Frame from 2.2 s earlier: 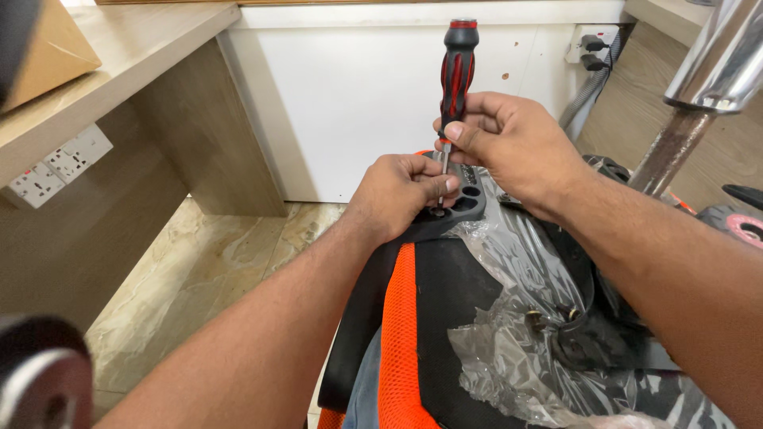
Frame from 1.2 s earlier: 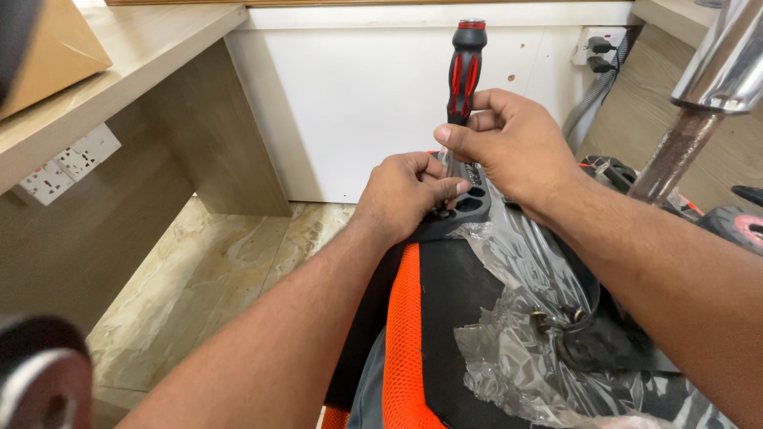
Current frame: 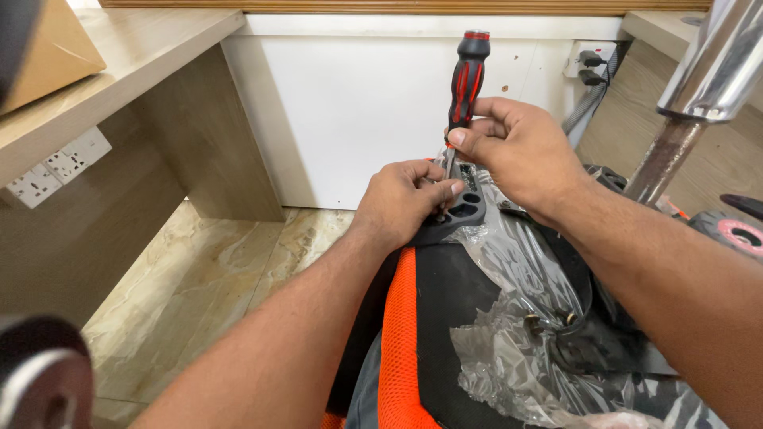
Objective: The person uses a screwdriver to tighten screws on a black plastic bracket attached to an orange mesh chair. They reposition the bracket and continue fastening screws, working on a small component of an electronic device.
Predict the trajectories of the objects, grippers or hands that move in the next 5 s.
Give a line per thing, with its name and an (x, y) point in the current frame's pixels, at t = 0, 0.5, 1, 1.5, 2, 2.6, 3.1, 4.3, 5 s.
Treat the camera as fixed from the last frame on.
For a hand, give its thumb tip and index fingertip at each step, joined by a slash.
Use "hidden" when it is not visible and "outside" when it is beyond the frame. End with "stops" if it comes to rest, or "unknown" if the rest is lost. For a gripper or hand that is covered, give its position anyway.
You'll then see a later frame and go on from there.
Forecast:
left hand: (461, 186)/(451, 197) (469, 187)/(454, 200) (459, 188)/(460, 196) (468, 197)/(454, 204) (472, 201)/(444, 203) (467, 201)/(457, 192) (464, 202)/(454, 205) (464, 201)/(448, 205) (453, 189)/(462, 190)

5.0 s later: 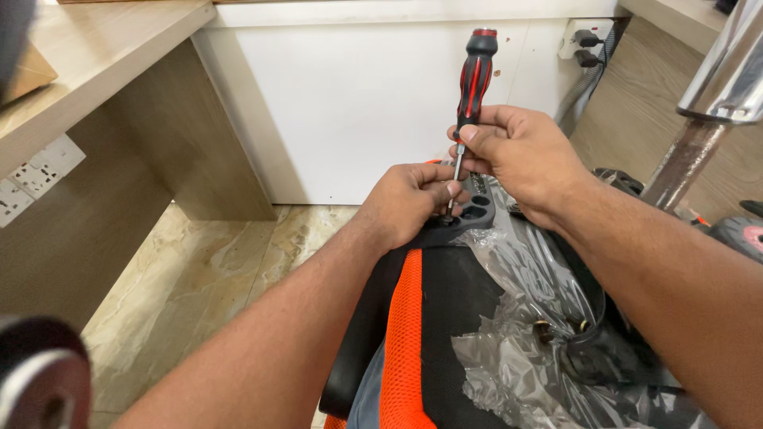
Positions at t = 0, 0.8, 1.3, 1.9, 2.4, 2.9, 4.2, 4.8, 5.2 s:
red and black screwdriver: (467, 120) (471, 119) (466, 122) (468, 118) (465, 115) (477, 116) (465, 117) (485, 115) (463, 118)
left hand: (456, 185)/(465, 185) (467, 189)/(457, 196) (457, 182)/(467, 181) (463, 187)/(458, 191) (453, 173)/(468, 177) (461, 181)/(460, 190) (470, 187)/(453, 195) (466, 192)/(460, 190) (468, 190)/(473, 184)

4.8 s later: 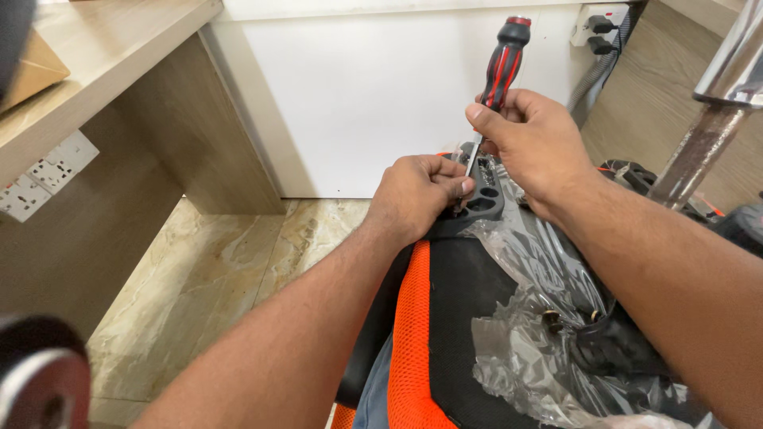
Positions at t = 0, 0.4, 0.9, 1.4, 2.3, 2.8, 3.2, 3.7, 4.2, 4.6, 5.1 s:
red and black screwdriver: (490, 106) (467, 109) (484, 112) (472, 107) (493, 110) (472, 106) (474, 109) (463, 113) (458, 116) (462, 113) (478, 113)
left hand: (471, 184)/(464, 183) (472, 182)/(478, 176) (477, 193)/(464, 193) (471, 177)/(473, 190) (469, 187)/(473, 183) (473, 191)/(463, 189) (475, 197)/(458, 191) (466, 191)/(472, 190) (465, 197)/(455, 202) (468, 198)/(449, 205) (473, 181)/(471, 189)
right hand: (474, 109)/(476, 114) (466, 119)/(457, 111) (462, 121)/(470, 114) (465, 119)/(462, 110) (473, 115)/(474, 106) (465, 120)/(470, 97) (449, 113)/(456, 118) (451, 121)/(448, 120) (448, 122)/(445, 124) (458, 124)/(455, 109) (472, 118)/(464, 121)

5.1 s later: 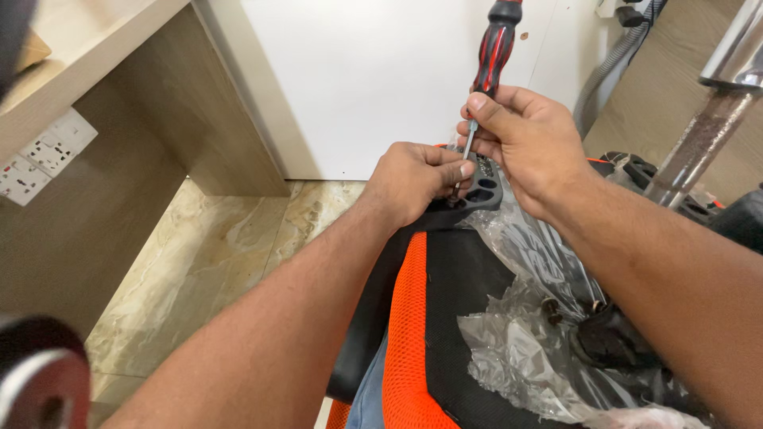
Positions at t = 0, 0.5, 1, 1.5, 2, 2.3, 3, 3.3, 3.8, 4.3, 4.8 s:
left hand: (475, 163)/(474, 172) (472, 165)/(467, 176) (474, 157)/(467, 164) (474, 172)/(474, 173) (463, 167)/(465, 175) (471, 164)/(467, 171) (466, 165)/(464, 174) (469, 166)/(467, 172) (470, 165)/(471, 174) (477, 173)/(460, 181) (464, 167)/(470, 161)
right hand: (475, 97)/(468, 101) (477, 94)/(476, 98) (484, 93)/(463, 91) (470, 100)/(462, 85) (468, 99)/(471, 88) (472, 99)/(473, 81) (466, 96)/(478, 91) (466, 99)/(465, 93) (469, 89)/(456, 97) (473, 87)/(462, 98) (485, 91)/(463, 100)

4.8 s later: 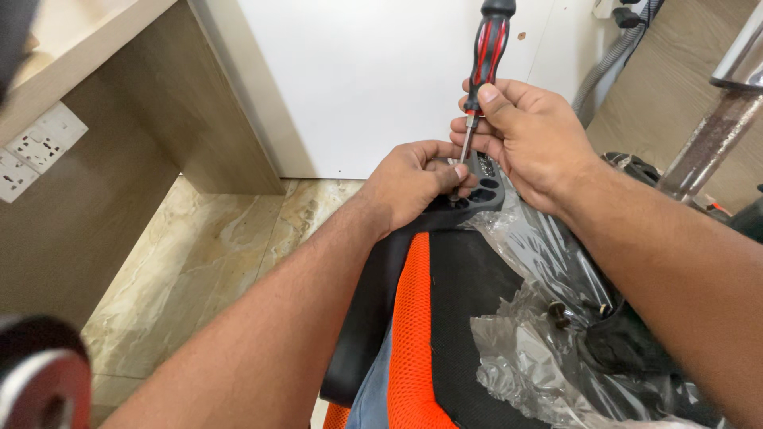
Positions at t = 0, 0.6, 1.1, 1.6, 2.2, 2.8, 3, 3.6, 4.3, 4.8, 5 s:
red and black screwdriver: (479, 89) (495, 163) (485, 159) (485, 163) (504, 161) (504, 162) (507, 162) (506, 128) (518, 98) (507, 93) (488, 94)
black plastic armrest with mounting bracket: (434, 220) (433, 221) (436, 217) (450, 216) (441, 216) (438, 214) (439, 213) (426, 218) stops
left hand: (466, 167)/(471, 161) (453, 201)/(450, 195) (463, 199)/(435, 201) (467, 196)/(440, 197) (469, 201)/(437, 200) (470, 220)/(440, 193) (458, 214)/(451, 184) (440, 200)/(453, 192) (437, 201)/(448, 195) (438, 199)/(451, 193) (446, 192)/(448, 197)
right hand: (489, 88)/(465, 98) (498, 144)/(489, 164) (484, 159)/(481, 171) (482, 162)/(481, 178) (498, 154)/(498, 172) (498, 153)/(497, 170) (500, 151)/(496, 158) (502, 121)/(506, 121) (512, 102)/(527, 87) (498, 101)/(516, 76) (461, 137)/(472, 99)

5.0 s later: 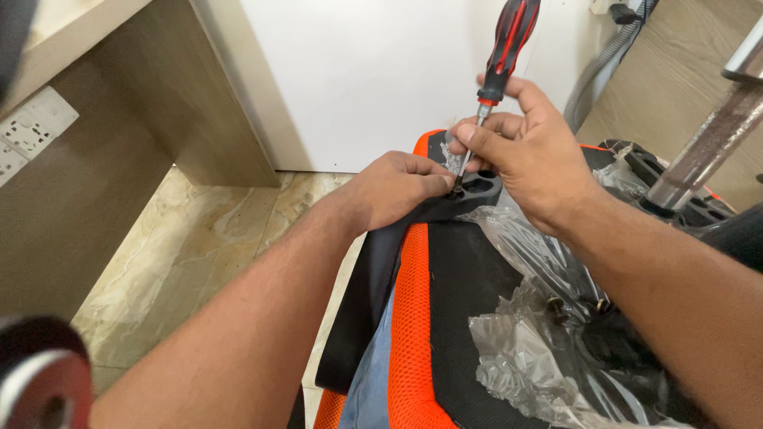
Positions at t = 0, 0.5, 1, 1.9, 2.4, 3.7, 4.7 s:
red and black screwdriver: (495, 83) (482, 78) (496, 78) (505, 84) (483, 79) (498, 82) (542, 72)
left hand: (448, 185)/(450, 190) (463, 203)/(445, 194) (467, 191)/(447, 194) (459, 193)/(444, 189) (463, 201)/(446, 194) (466, 199)/(440, 202) (427, 149)/(430, 166)
right hand: (465, 128)/(477, 88) (459, 141)/(450, 121) (461, 136)/(453, 130) (467, 135)/(465, 103) (465, 137)/(454, 120) (463, 141)/(454, 118) (499, 119)/(494, 100)

